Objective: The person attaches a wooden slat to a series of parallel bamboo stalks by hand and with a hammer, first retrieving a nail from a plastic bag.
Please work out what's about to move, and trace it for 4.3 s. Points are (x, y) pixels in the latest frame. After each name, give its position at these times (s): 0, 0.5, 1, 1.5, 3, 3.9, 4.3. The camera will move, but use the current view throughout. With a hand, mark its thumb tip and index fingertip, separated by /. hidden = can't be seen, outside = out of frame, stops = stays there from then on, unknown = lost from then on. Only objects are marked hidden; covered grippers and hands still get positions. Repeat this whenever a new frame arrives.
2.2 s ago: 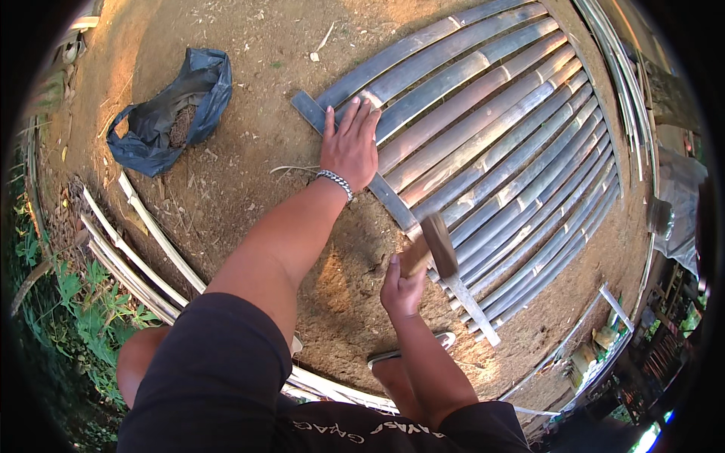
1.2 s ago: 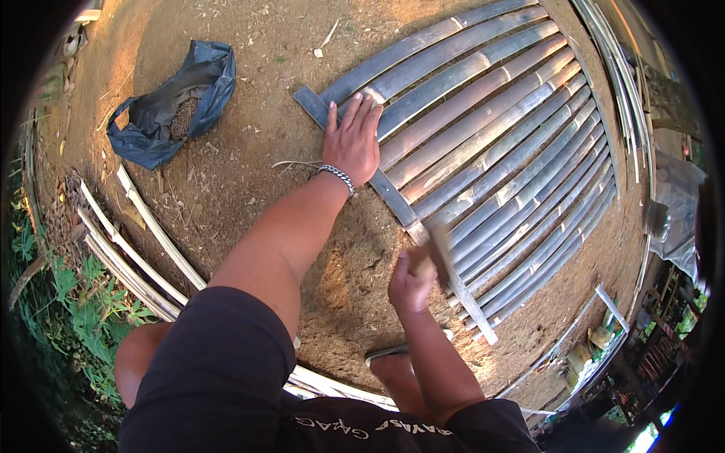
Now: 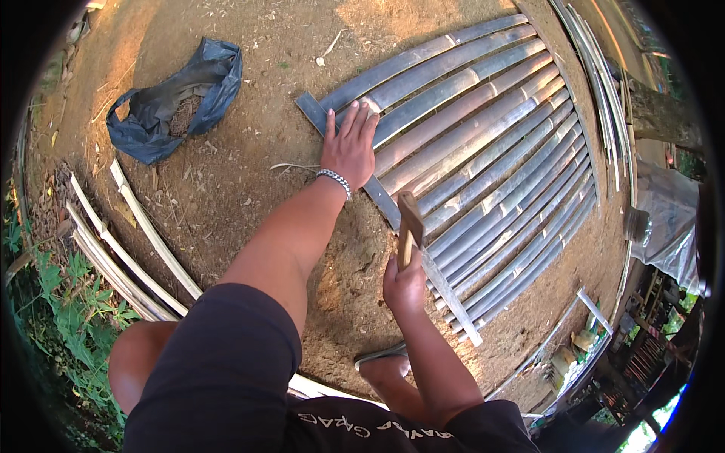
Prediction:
wooden-handled hatchet hammer: (408, 236) (455, 252) (466, 232) (446, 262) (437, 256) (405, 160) (409, 163)
small metal nail: hidden hidden hidden hidden (201, 94) (369, 210) (367, 211)
left hand: (367, 137)/(372, 114) (364, 135)/(355, 111) (285, 112)/(283, 103) (184, 115)/(186, 113) (218, 91)/(218, 88) (370, 204)/(368, 205) (370, 205)/(369, 206)
right hand: (391, 259)/(407, 247) (436, 268)/(447, 263) (447, 240)/(452, 242) (428, 275)/(436, 274) (423, 272)/(433, 269) (408, 192)/(414, 179) (405, 199)/(417, 183)

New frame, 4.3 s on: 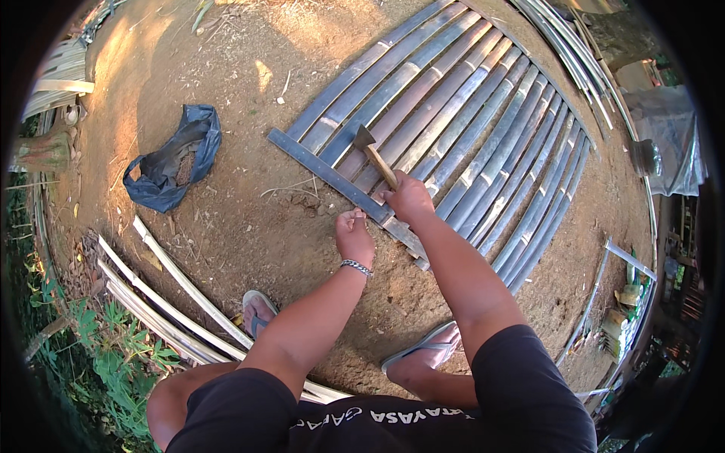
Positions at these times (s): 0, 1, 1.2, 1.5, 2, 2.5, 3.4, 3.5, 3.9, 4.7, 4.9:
wooden-handled hatchet hammer: (379, 163) (427, 172) (458, 181) (461, 191) (554, 240) (485, 200) (397, 245) (390, 247) (374, 255) (374, 252) (385, 259)
small metal nail: (357, 217) hidden hidden hidden hidden hidden (374, 211) stops
left hand: (357, 211)/(357, 213) (358, 179)/(357, 177) (363, 143)/(362, 141) (369, 158)/(369, 154) (370, 162)/(372, 156) (370, 195)/(371, 192) (369, 213)/(368, 209) (368, 211)/(368, 207) (367, 213)/(368, 211) (365, 212)/(369, 209) (367, 201)/(382, 197)
right hand: (385, 196)/(393, 179) (422, 200)/(432, 191) (444, 207)/(456, 204) (444, 208)/(457, 210) (523, 257)/(535, 250) (462, 213)/(470, 218) (372, 251)/(383, 252) (364, 258)/(377, 258) (357, 271)/(373, 268) (359, 276)/(377, 268) (365, 274)/(382, 269)

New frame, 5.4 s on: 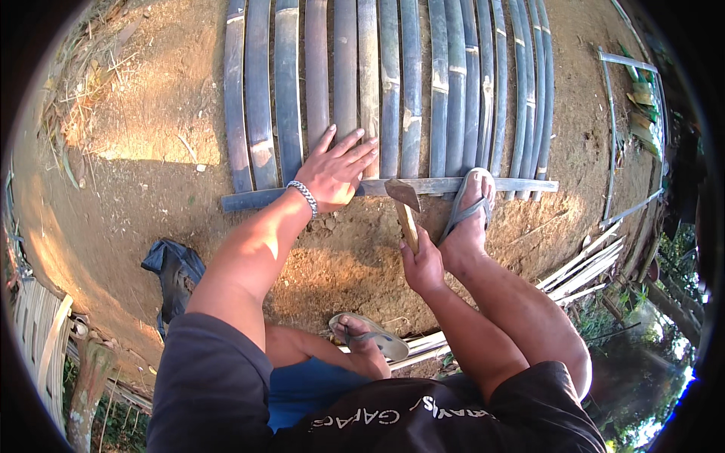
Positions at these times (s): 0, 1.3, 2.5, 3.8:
wooden-handled hatchet hammer: (406, 216) (392, 213) (432, 235) (400, 215)

